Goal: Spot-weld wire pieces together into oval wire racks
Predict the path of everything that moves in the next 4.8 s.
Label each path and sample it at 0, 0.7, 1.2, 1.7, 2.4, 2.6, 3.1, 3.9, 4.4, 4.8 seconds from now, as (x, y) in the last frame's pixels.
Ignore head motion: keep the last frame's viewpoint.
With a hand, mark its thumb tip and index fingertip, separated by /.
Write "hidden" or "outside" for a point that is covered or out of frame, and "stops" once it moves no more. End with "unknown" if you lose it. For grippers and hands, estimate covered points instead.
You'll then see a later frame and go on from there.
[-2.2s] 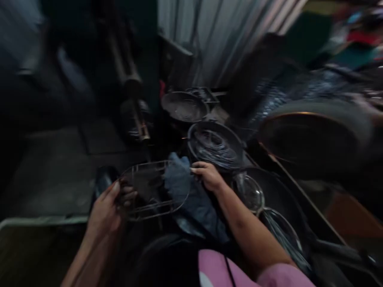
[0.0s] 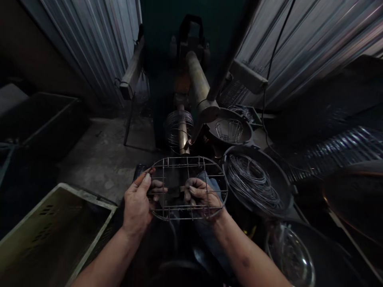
oval wire rack: (186, 188) (189, 175) (188, 175) (188, 173) (190, 171) (189, 172) (189, 176) (187, 186) (188, 193) (190, 194)
bent wire crosspiece: (189, 180) (192, 169) (191, 170) (192, 166) (192, 167) (193, 166) (191, 173) (189, 183) (189, 191) (192, 187)
left hand: (152, 176)/(153, 171) (157, 162)/(157, 158) (157, 164)/(158, 161) (157, 159)/(158, 157) (159, 158)/(160, 156) (158, 160)/(160, 157) (158, 165)/(160, 163) (157, 177)/(158, 173) (157, 182)/(158, 177) (157, 183)/(158, 178)
right hand: (190, 189)/(188, 186) (193, 176)/(192, 173) (193, 178)/(191, 176) (193, 174)/(191, 171) (194, 172)/(194, 172) (194, 172)/(194, 171) (193, 179)/(192, 177) (193, 194)/(190, 186) (195, 205)/(193, 197) (195, 195)/(191, 187)

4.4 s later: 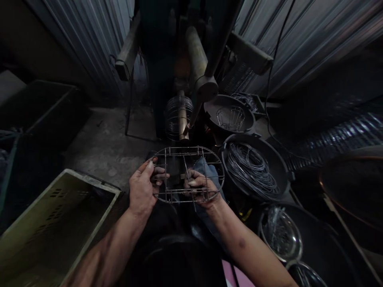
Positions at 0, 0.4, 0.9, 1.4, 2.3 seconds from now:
oval wire rack: (186, 174) (187, 175) (186, 172) (188, 165) (190, 154)
bent wire crosspiece: (187, 172) (189, 168) (189, 167) (190, 159) (192, 147)
left hand: (155, 163)/(156, 160) (156, 164)/(157, 161) (155, 162)/(157, 159) (155, 154)/(156, 152) (158, 141)/(159, 140)
right hand: (192, 185)/(190, 178) (192, 176)/(189, 169) (191, 174)/(189, 170) (191, 165)/(189, 162) (194, 153)/(192, 150)

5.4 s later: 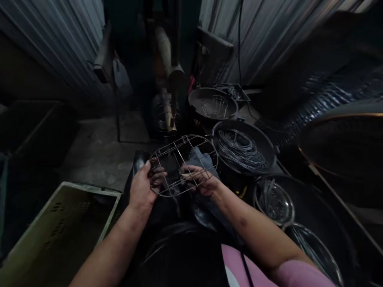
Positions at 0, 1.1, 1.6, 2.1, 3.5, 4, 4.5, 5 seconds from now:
oval wire rack: (183, 165) hidden hidden (202, 162) (190, 169) (185, 153) (184, 143) (183, 138)
bent wire crosspiece: (183, 161) hidden hidden (207, 161) (184, 165) (180, 150) (179, 139) (177, 133)

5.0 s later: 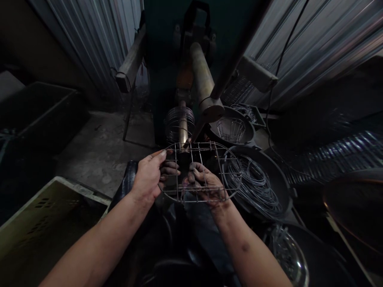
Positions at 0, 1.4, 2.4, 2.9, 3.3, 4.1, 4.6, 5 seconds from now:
oval wire rack: (199, 172) (200, 173) (184, 208) (194, 251) (220, 215) (181, 194) (185, 172) (187, 172)
left hand: (168, 154)/(172, 153) (168, 153)/(173, 152) (170, 180)/(173, 169) (188, 242)/(198, 187) (191, 221)/(194, 214) (168, 175)/(169, 174) (167, 151)/(166, 154) (168, 147)/(166, 151)
right hand: (194, 172)/(191, 169) (195, 172)/(193, 167) (231, 208)/(232, 204) (205, 225)/(189, 212) (250, 190)/(241, 182) (195, 183)/(211, 157) (196, 160)/(209, 137) (195, 157)/(208, 139)

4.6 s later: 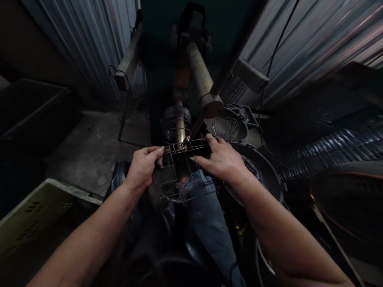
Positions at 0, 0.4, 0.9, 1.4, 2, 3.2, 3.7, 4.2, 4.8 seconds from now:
oval wire rack: (184, 169) (186, 169) (190, 171) (193, 169) (189, 167) (196, 216) (184, 188) (182, 179) (190, 164)
short straight wire piece: hidden hidden hidden hidden hidden hidden hidden (284, 239) (214, 208)
left hand: (167, 148)/(165, 152) (168, 145)/(166, 148) (189, 160)/(175, 147) (194, 157)/(176, 144) (175, 146)/(168, 138) (188, 239)/(188, 219) (178, 216)/(179, 199) (176, 206)/(176, 190) (188, 186)/(187, 174)
right hand: (195, 157)/(207, 135) (194, 154)/(205, 137) (199, 162)/(210, 143) (206, 160)/(214, 142) (205, 162)/(210, 149) unknown

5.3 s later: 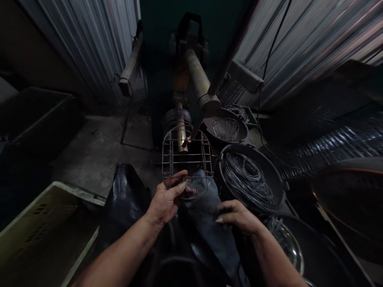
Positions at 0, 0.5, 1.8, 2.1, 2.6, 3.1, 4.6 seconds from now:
oval wire rack: (187, 163) (188, 152) (187, 146) (187, 146) (189, 145) (191, 142) (178, 228)
short straight wire piece: (218, 215) (197, 150) (194, 141) (194, 140) (198, 139) (205, 151) hidden
left hand: (186, 184)/(185, 172) (190, 178)/(188, 167) (191, 166)/(192, 158) (191, 165)/(192, 156) (191, 161)/(191, 152) (193, 157)/(192, 148) (148, 218)/(155, 204)
right hand: (218, 219)/(218, 214) (195, 160)/(191, 152) (193, 151)/(188, 151) (193, 149)/(189, 150) (205, 143)/(202, 139) (223, 155)/(223, 149) (205, 203)/(203, 199)

